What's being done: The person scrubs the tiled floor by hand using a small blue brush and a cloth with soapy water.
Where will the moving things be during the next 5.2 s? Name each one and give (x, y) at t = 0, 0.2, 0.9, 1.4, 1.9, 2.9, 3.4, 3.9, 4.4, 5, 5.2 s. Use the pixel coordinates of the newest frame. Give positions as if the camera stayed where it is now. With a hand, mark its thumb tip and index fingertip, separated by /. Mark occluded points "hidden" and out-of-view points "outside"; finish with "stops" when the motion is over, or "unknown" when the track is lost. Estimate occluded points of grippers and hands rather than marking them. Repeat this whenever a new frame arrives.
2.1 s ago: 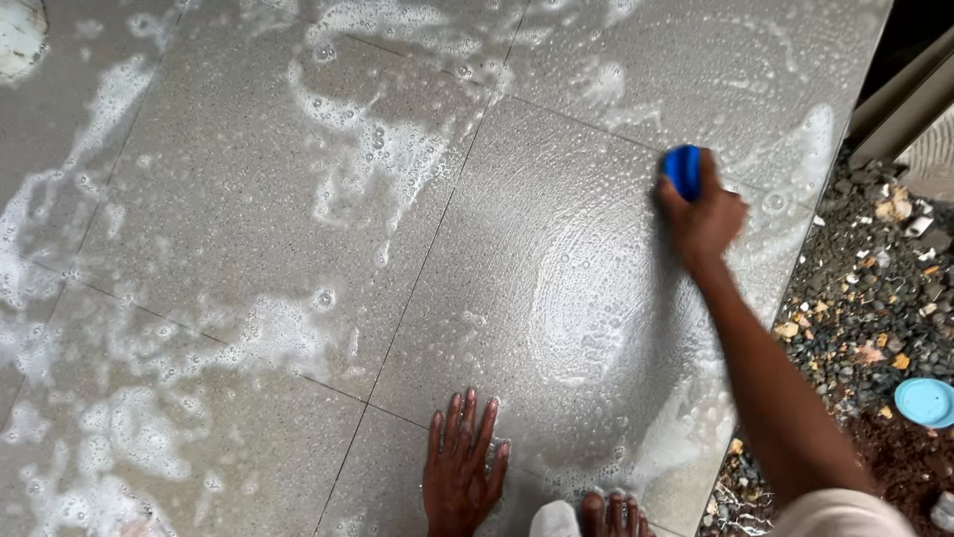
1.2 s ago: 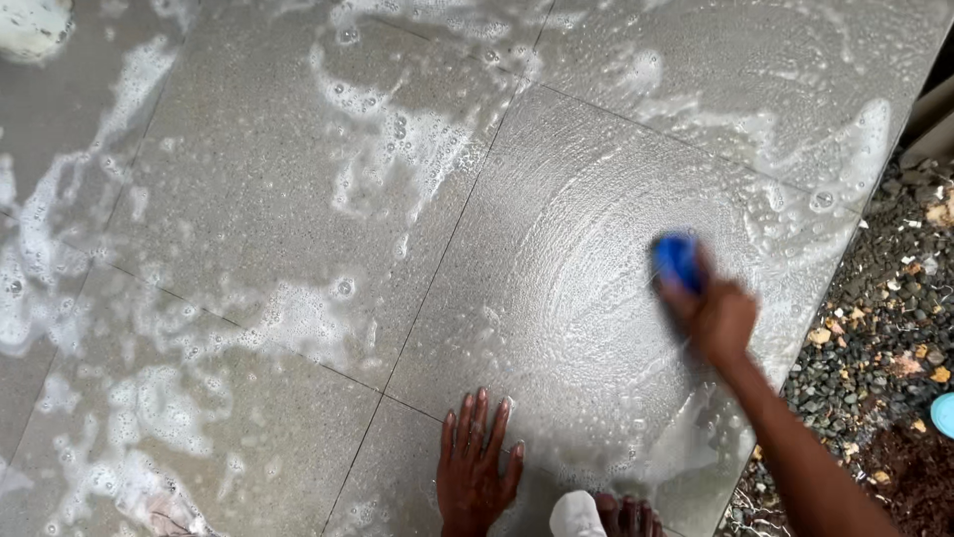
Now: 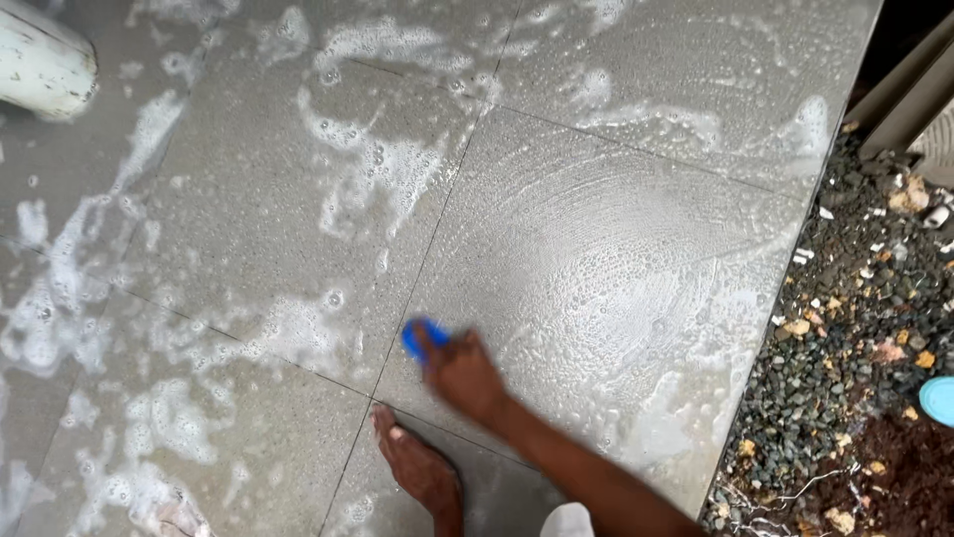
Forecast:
small blue scrub brush: (425, 339) (420, 381) (664, 402) (572, 328) (392, 296) (642, 250) (551, 160) (482, 142) (497, 128) (493, 241) (551, 306)
left hand: (397, 445)/(383, 419) (432, 398)/(393, 387) (686, 428)/(667, 384) (554, 352)/(555, 351) (417, 304)/(375, 289) (492, 414)/(480, 374) (471, 400)/(452, 363) (462, 403)/(455, 370) (462, 405)/(458, 371) (458, 404)/(441, 368) (456, 404)/(442, 369)
right hand: (427, 361)/(411, 330) (442, 447)/(426, 383) (722, 486)/(737, 464) (583, 498)/(583, 498) (595, 495)/(598, 496) (646, 275)/(638, 234) (561, 194)/(559, 145) (482, 158)/(485, 131) (500, 146)/(519, 147) (501, 240)/(521, 251) (566, 325)/(570, 287)

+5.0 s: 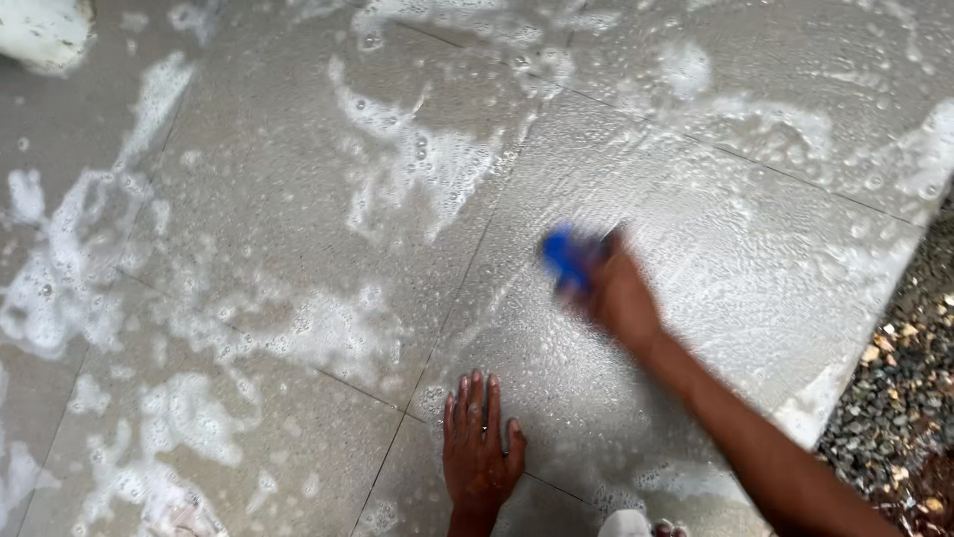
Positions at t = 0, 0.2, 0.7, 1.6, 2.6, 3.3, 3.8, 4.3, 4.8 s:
small blue scrub brush: (566, 257) (620, 329) (710, 358) (577, 291) (834, 436) (889, 348) (810, 447) (776, 486) (590, 448)
left hand: (511, 431)/(494, 393) (509, 431)/(494, 393) (514, 433)/(500, 396) (501, 440)/(489, 401) (500, 430)/(481, 396) (500, 430)/(485, 395) (503, 429)/(487, 395) (504, 429)/(491, 395) (496, 445)/(489, 400)
right hand: (578, 258)/(597, 270) (638, 353)/(643, 310) (726, 368)/(717, 350) (593, 278)/(569, 316) (814, 458)/(867, 433) (854, 360)/(902, 352) (783, 458)/(834, 439) (680, 498)/(711, 486) (615, 428)/(603, 418)

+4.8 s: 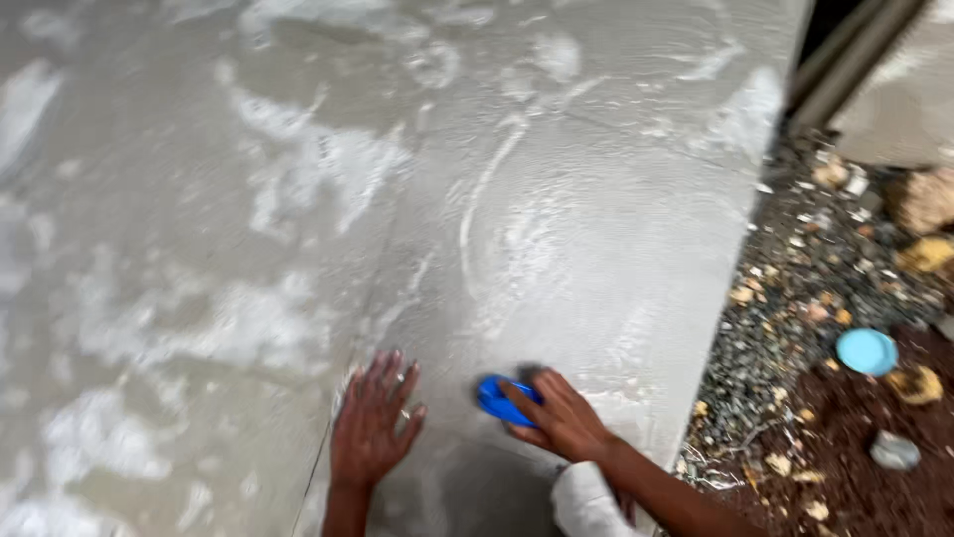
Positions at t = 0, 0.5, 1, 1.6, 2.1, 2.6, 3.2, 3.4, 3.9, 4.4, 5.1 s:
small blue scrub brush: (507, 400) (405, 403) (739, 315) (456, 392) (371, 470) (355, 469) (434, 431) (633, 492) (628, 497) (619, 509) (454, 467)
left hand: (422, 414)/(411, 371) (292, 474)/(300, 426) (273, 495)/(295, 467) (268, 496)/(283, 457) (258, 532)/(264, 491) (245, 530)/(250, 488) outside/(212, 513) outside/(212, 518) outside/(219, 511) outside/(238, 500) (230, 536)/(233, 494)
right hand: (527, 377)/(517, 372) (437, 393)/(437, 377) (714, 359)/(754, 291) (447, 437)/(468, 413) (372, 496)/(379, 480) (354, 494)/(385, 465) (420, 470)/(446, 455) (595, 486)/(632, 496) (588, 481)/(605, 501) (581, 493)/(588, 520) (435, 499)/(451, 500)

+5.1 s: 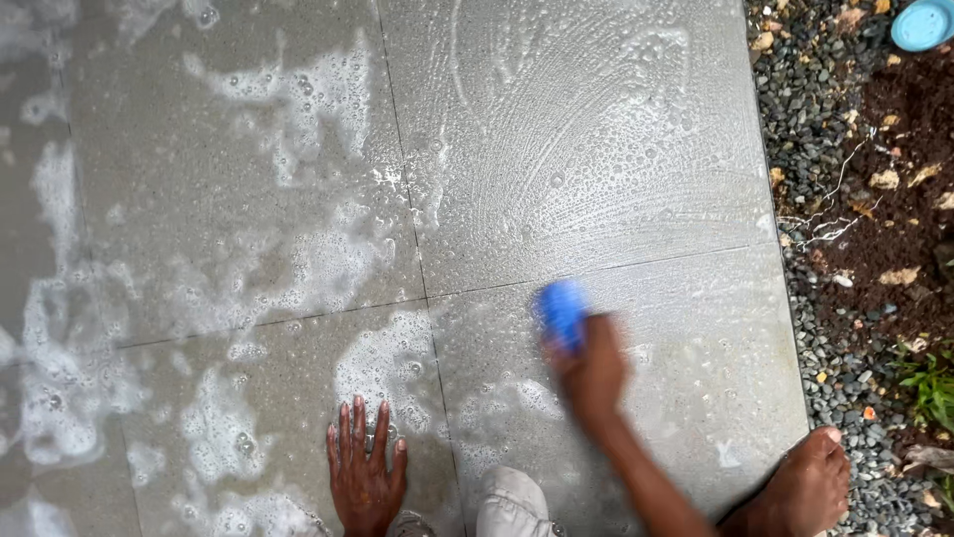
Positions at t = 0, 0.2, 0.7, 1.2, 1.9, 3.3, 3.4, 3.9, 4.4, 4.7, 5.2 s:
small blue scrub brush: (563, 315) (588, 316) (548, 342) (542, 375) (718, 317) (580, 469) (728, 399) (666, 465) (832, 455) (638, 481) (609, 505)
wet whitish cloth: outside outside outside outside outside (335, 499) (372, 457) (354, 447) (676, 461) (454, 470) (395, 485)
left hand: (399, 451)/(383, 414) (399, 479)/(379, 444) (401, 512)/(380, 479) (420, 527)/(393, 490) outside/(385, 512) (421, 472)/(381, 449) (448, 451)/(417, 421) (363, 449)/(282, 432) (688, 464)/(694, 417) (468, 473)/(447, 444) (395, 489)/(366, 458)
right hand: (561, 349)/(576, 344) (581, 346)/(607, 339) (559, 375)/(567, 359) (557, 396)/(576, 388) (700, 338)/(737, 349) (589, 513)/(599, 479) (709, 423)/(745, 433) (653, 501)/(690, 489) (802, 452)/(838, 486) (638, 516)/(653, 488) (610, 529)/(621, 522)

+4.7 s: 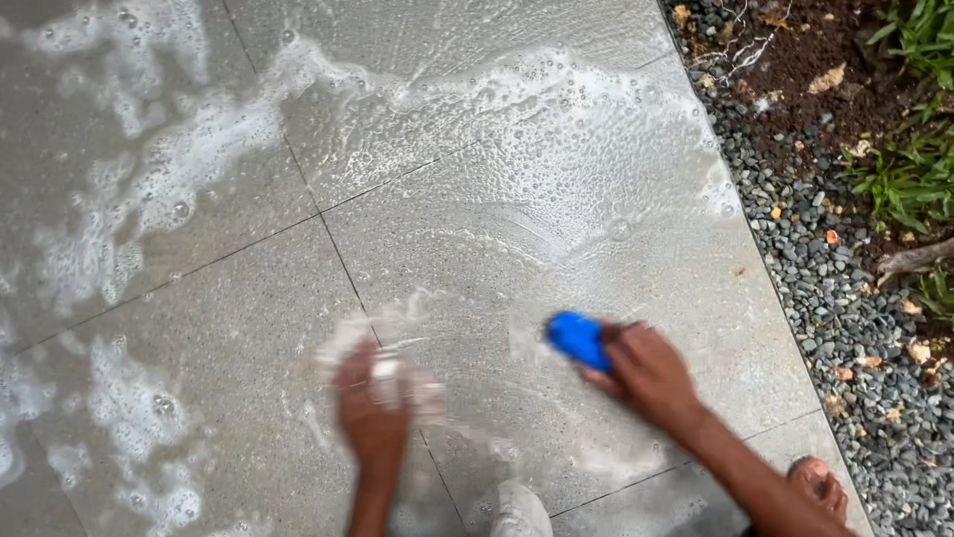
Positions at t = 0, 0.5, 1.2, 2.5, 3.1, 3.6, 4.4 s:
small blue scrub brush: (580, 340) (564, 380) (751, 290) (448, 316) (394, 340) (407, 251) (565, 226)
wet whitish cloth: (388, 376) (331, 408) outside (212, 460) (209, 456) (209, 456) (215, 448)
left hand: (402, 375)/(371, 348) (326, 408)/(285, 382) outside (189, 465)/(153, 471) (191, 466)/(152, 471) (191, 462)/(154, 464) (204, 453)/(172, 454)
right hand: (585, 374)/(597, 344) (568, 402)/(580, 394) (711, 293)/(751, 316) (447, 354)/(471, 338) (413, 362)/(417, 351) (403, 280)/(431, 271) (556, 261)/(577, 247)

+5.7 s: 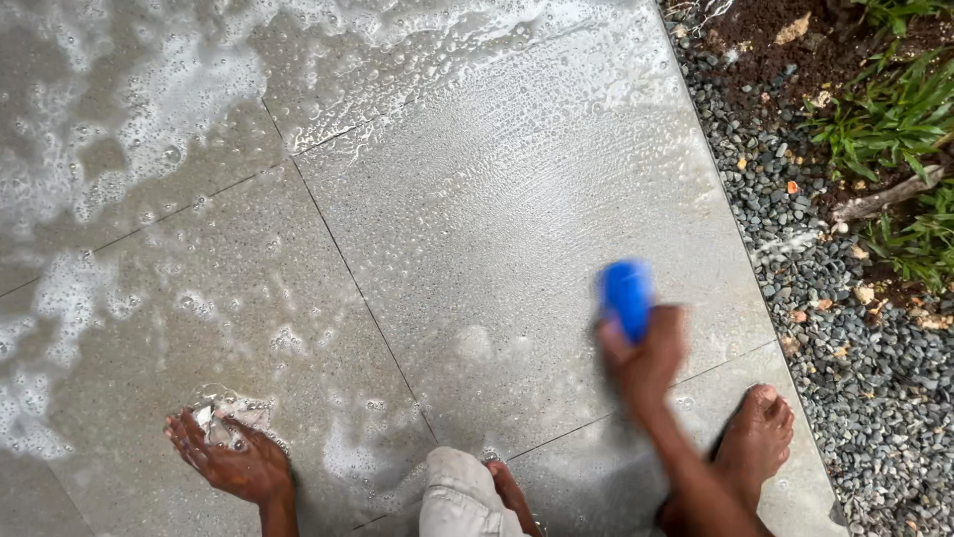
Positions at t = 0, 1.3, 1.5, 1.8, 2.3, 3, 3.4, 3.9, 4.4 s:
small blue scrub brush: (626, 298) (347, 260) (561, 9) (299, 140) (330, 60) (792, 271) (553, 275) (569, 402) (465, 507)
wet whitish cloth: (231, 421) (304, 396) (300, 389) (297, 376) (294, 372) (561, 190) (435, 361) outside outside
left hand: (218, 422)/(183, 417) (299, 405)/(259, 396) (295, 397)/(255, 387) (303, 382)/(260, 370) (301, 379)/(259, 365) (572, 217)/(572, 171) (463, 384)/(472, 372) (503, 507)/(496, 494) outside
right hand: (610, 325)/(639, 336) (353, 296)/(372, 269) (547, 36)/(581, 36) (300, 178)/(322, 148) (336, 104)/(353, 86) (765, 273)/(791, 305) (555, 316)/(573, 280) (576, 447)/(591, 399) outside/(482, 491)

